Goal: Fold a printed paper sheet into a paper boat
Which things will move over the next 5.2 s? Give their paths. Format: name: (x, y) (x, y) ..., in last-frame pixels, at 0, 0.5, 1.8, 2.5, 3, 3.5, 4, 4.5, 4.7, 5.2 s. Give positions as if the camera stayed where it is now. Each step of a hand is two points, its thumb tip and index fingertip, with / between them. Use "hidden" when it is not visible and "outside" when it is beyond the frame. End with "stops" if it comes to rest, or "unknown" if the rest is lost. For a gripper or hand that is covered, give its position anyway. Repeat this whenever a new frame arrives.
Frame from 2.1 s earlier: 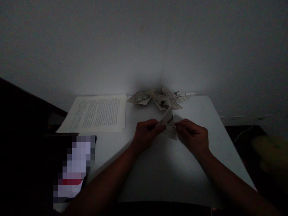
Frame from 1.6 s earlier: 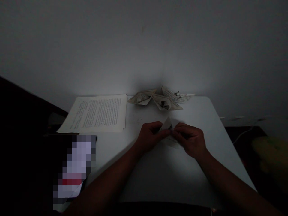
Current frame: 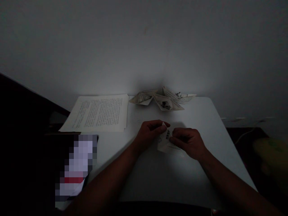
folded printed paper: (166, 140) (166, 140) (174, 123) (172, 125) (171, 127) (171, 126) (169, 128) stops
left hand: (167, 128)/(168, 128) (166, 127)/(165, 129) (166, 126)/(164, 123) (163, 122)/(162, 121) (163, 122)/(161, 123) (163, 122)/(161, 123) (161, 122)/(160, 123) stops
right hand: (169, 140)/(175, 145) (169, 140)/(174, 146) (179, 126)/(181, 123) (181, 128)/(180, 125) (178, 130)/(179, 126) (177, 130)/(179, 127) (176, 131)/(178, 128) (175, 131)/(176, 128) (176, 131)/(178, 128) (175, 131)/(175, 130)

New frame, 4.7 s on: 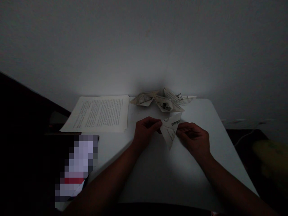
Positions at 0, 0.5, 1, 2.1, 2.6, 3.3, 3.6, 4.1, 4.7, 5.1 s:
folded printed paper: (170, 128) (169, 129) (169, 130) (180, 134) (180, 134) (179, 132) (178, 132) (175, 134) (166, 128) (161, 124)
left hand: (163, 123)/(160, 123) (162, 122)/(160, 123) (162, 123)/(161, 123) (172, 135)/(171, 126) (171, 133)/(171, 125) (170, 130)/(170, 126) (176, 140)/(173, 124) (180, 152)/(173, 119) (175, 139)/(169, 123) (169, 130)/(162, 122)
right hand: (177, 132)/(179, 129) (176, 132)/(176, 131) (175, 134)/(174, 132) (186, 137)/(168, 135) (189, 136)/(170, 140) (187, 138)/(166, 133) (188, 140)/(166, 136) (186, 142)/(167, 139) (183, 139)/(167, 132) (177, 132)/(174, 125)

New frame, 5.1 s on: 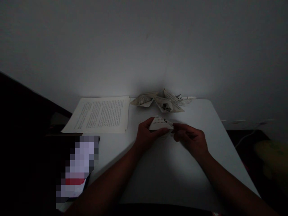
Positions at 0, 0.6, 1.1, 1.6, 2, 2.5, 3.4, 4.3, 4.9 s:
folded printed paper: (161, 125) (162, 127) (162, 127) (162, 129) (162, 128) (161, 130) (169, 127) (176, 127) (174, 125)
left hand: (169, 131)/(162, 123) (172, 133)/(165, 127) (171, 131)/(165, 127) (171, 130)/(167, 128) (168, 128)/(166, 127) (170, 134)/(166, 129) (168, 127)/(166, 125) (171, 132)/(167, 122) (167, 128)/(165, 121)
right hand: (177, 133)/(174, 126) (174, 134)/(172, 131) (173, 133)/(171, 133) (174, 131)/(172, 136) (174, 132)/(172, 135) (173, 133)/(171, 139) (182, 127)/(180, 133) (187, 124)/(189, 132) (186, 124)/(187, 130)

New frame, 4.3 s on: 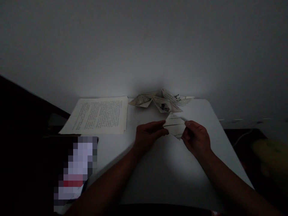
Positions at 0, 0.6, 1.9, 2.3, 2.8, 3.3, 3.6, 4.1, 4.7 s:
folded printed paper: (175, 126) (172, 124) (164, 127) (165, 127) (166, 130) (165, 130) (163, 131) (164, 133) (164, 133)
left hand: (169, 131)/(166, 122) (166, 127)/(164, 121) (158, 127)/(159, 119) (165, 125)/(164, 120) (163, 128)/(164, 123) (162, 130)/(158, 126) (162, 130)/(159, 128) (160, 130)/(162, 125) (162, 130)/(161, 129)
right hand: (186, 123)/(187, 131) (184, 123)/(185, 130) (173, 132)/(175, 135) (174, 132)/(176, 136) (178, 129)/(176, 129) (176, 130)/(173, 128) (172, 132)/(172, 131) (170, 132)/(169, 130) (170, 133)/(167, 133)

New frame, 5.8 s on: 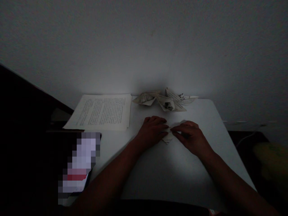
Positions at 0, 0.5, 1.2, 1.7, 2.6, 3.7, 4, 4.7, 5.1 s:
left hand: (167, 134)/(169, 128) (167, 133)/(170, 131) (167, 134)/(167, 130) (166, 134)/(167, 129) (166, 140)/(161, 125) (159, 130)/(160, 125) (158, 129)/(160, 126) (166, 132)/(169, 125) (166, 132)/(172, 128)
right hand: (174, 133)/(172, 131) (173, 136)/(171, 132) (170, 139)/(172, 133) (166, 142)/(171, 134) (166, 142)/(169, 131) (169, 136)/(170, 133) (169, 137)/(169, 133) (175, 130)/(175, 130) (174, 129)/(173, 129)

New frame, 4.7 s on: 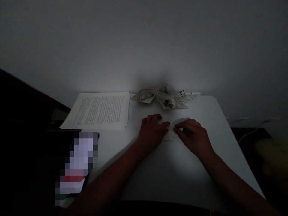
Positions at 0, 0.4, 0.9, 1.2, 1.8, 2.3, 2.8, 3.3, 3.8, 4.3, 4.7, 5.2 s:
folded printed paper: (169, 131) (168, 133) (167, 133) (168, 133) (168, 133) (168, 132) (170, 130) (169, 139) (168, 152) (172, 153) (172, 144) (166, 130)
left hand: (166, 131)/(169, 123) (166, 131)/(172, 126) (167, 131)/(171, 125) (167, 131)/(172, 125) (166, 132)/(171, 125) (164, 131)/(165, 122) (171, 130)/(167, 121) (174, 139)/(166, 141) (178, 149)/(159, 146) (179, 151)/(167, 150) (175, 135)/(170, 141) (166, 122)/(163, 126)
right hand: (175, 129)/(175, 129) (175, 128)/(174, 127) (173, 133)/(174, 131) (172, 138)/(174, 130) (169, 142)/(175, 130) (167, 141)/(173, 129) (177, 133)/(178, 138) (177, 139)/(179, 146) (175, 144)/(185, 153) (174, 139)/(179, 147) (175, 134)/(178, 140) (178, 133)/(178, 141)

